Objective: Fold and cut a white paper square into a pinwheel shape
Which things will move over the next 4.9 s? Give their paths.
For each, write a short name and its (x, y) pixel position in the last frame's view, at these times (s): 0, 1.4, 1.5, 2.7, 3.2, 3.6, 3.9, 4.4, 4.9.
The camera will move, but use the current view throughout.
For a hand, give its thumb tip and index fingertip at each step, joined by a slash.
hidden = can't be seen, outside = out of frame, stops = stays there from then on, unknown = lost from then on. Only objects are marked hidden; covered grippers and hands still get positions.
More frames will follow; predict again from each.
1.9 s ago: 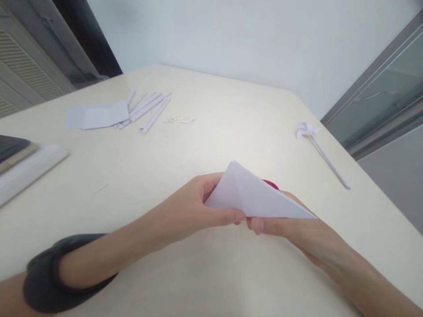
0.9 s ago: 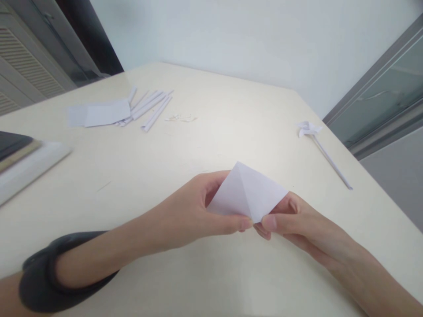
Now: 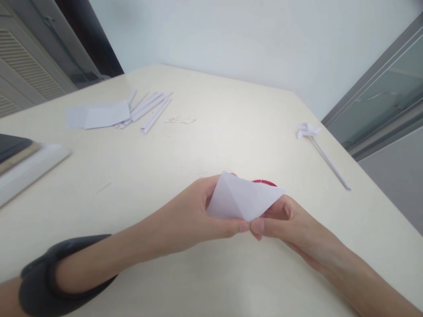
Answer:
white paper square: (241, 197) (243, 183) (245, 189) (237, 221) (236, 222) (232, 227) (230, 215) (228, 207) (227, 216)
left hand: (250, 225)/(248, 212) (247, 215)/(255, 194) (248, 218)/(259, 194) (252, 207)/(245, 209) (255, 217)/(249, 205) (253, 222)/(240, 193) (247, 198)/(228, 181) (247, 197)/(233, 178) (245, 211)/(235, 185)
right hand: (250, 233)/(255, 226) (272, 222)/(263, 220) (257, 224)/(251, 215) (252, 215)/(262, 221) (253, 214)/(260, 219) (251, 219)/(257, 227) (264, 211)/(271, 219) (257, 206)/(262, 213) (250, 210)/(255, 217)

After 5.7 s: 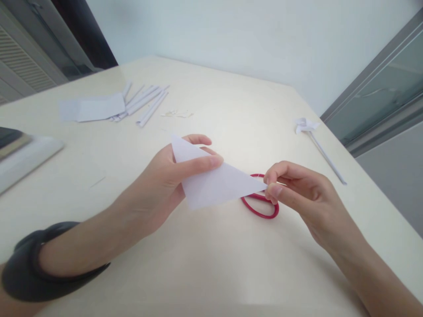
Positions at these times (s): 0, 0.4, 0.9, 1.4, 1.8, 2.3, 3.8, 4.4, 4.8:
white paper square: (213, 180) (219, 172) (233, 169) (242, 185) (244, 187) (247, 195) (257, 208) (252, 209) (248, 210)
left hand: (219, 158)/(214, 145) (207, 153)/(231, 131) (233, 161)/(239, 135) (247, 175)/(245, 158) (238, 187)/(246, 163) (226, 200)/(245, 168) (244, 207)/(261, 189) (247, 201)/(251, 196) (244, 189)/(243, 190)
right hand: (264, 185)/(271, 193) (271, 176)/(280, 195) (262, 179)/(264, 189) (253, 205)/(255, 191) (266, 194)/(257, 186) (265, 184)/(264, 187) (275, 178)/(269, 179) (284, 169)/(272, 179) (265, 182)/(266, 190)

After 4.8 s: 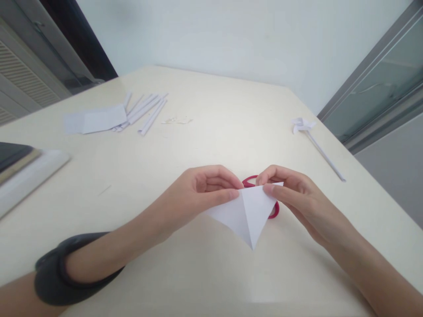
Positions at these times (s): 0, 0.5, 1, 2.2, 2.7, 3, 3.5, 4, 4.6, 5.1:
white paper square: (247, 211) (238, 223) (237, 225) (243, 210) (246, 225) (252, 227) (255, 220) (247, 213) (237, 206) (236, 206)
left hand: (243, 191)/(241, 192) (245, 204)/(248, 202) (244, 209)/(245, 197) (242, 193)/(240, 187) (248, 207)/(244, 213) (251, 214)/(252, 205) (241, 237)/(268, 195) (245, 215)/(267, 193) (243, 198)/(241, 198) (240, 202)/(244, 189)
right hand: (262, 183)/(263, 191) (249, 205)/(256, 212) (246, 213)/(254, 219) (252, 197)/(257, 202) (258, 199)/(262, 201) (252, 207)/(262, 215) (262, 197)/(271, 206) (257, 197)/(262, 208) (261, 205)/(249, 204) (263, 186)/(258, 189)

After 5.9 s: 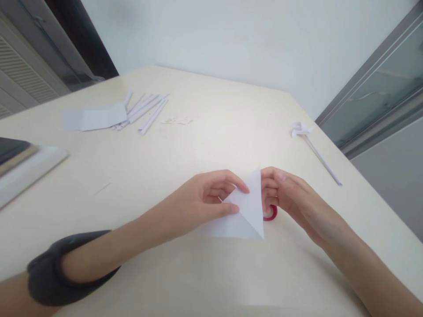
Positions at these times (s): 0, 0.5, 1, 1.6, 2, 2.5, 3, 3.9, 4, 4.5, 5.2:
white paper square: (243, 214) (239, 202) (244, 218) (238, 226) (236, 230) (236, 236) (225, 224) (240, 234) (239, 234) (255, 231) (252, 199)
left hand: (242, 207)/(247, 195) (241, 195)/(237, 194) (244, 208)/(243, 211) (243, 208)/(230, 199) (245, 215)/(236, 208) (243, 223)/(240, 215) (233, 203)/(223, 191) (243, 220)/(242, 210) (242, 220)/(241, 209) (238, 210)/(232, 201) (242, 218)/(251, 185)
right hand: (271, 174)/(253, 188) (248, 210)/(247, 215) (252, 203)/(243, 190) (250, 206)/(253, 208) (247, 215)/(252, 218) (248, 224)/(252, 226) (268, 205)/(280, 215) (249, 218)/(259, 224) (248, 221)/(261, 225) (266, 211)/(277, 217) (267, 188)/(270, 197)

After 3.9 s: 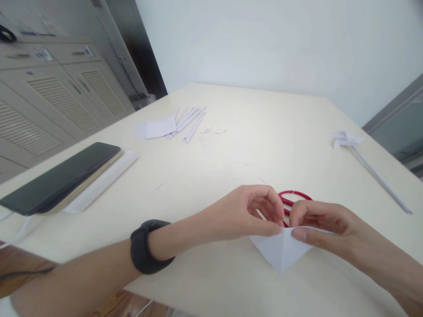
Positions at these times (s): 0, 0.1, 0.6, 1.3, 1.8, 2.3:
white paper square: (283, 246) (282, 245) (302, 246) (295, 213) (293, 213) (291, 204)
left hand: (287, 232)/(286, 221) (286, 232)/(286, 221) (282, 221)/(276, 211) (287, 230)/(294, 197) (292, 226)/(303, 197) (287, 197)/(288, 193)
right hand: (291, 231)/(303, 240) (290, 234)/(306, 241) (313, 227)/(326, 236) (312, 202)/(315, 213) (303, 207)/(304, 216) (290, 229)/(288, 197)

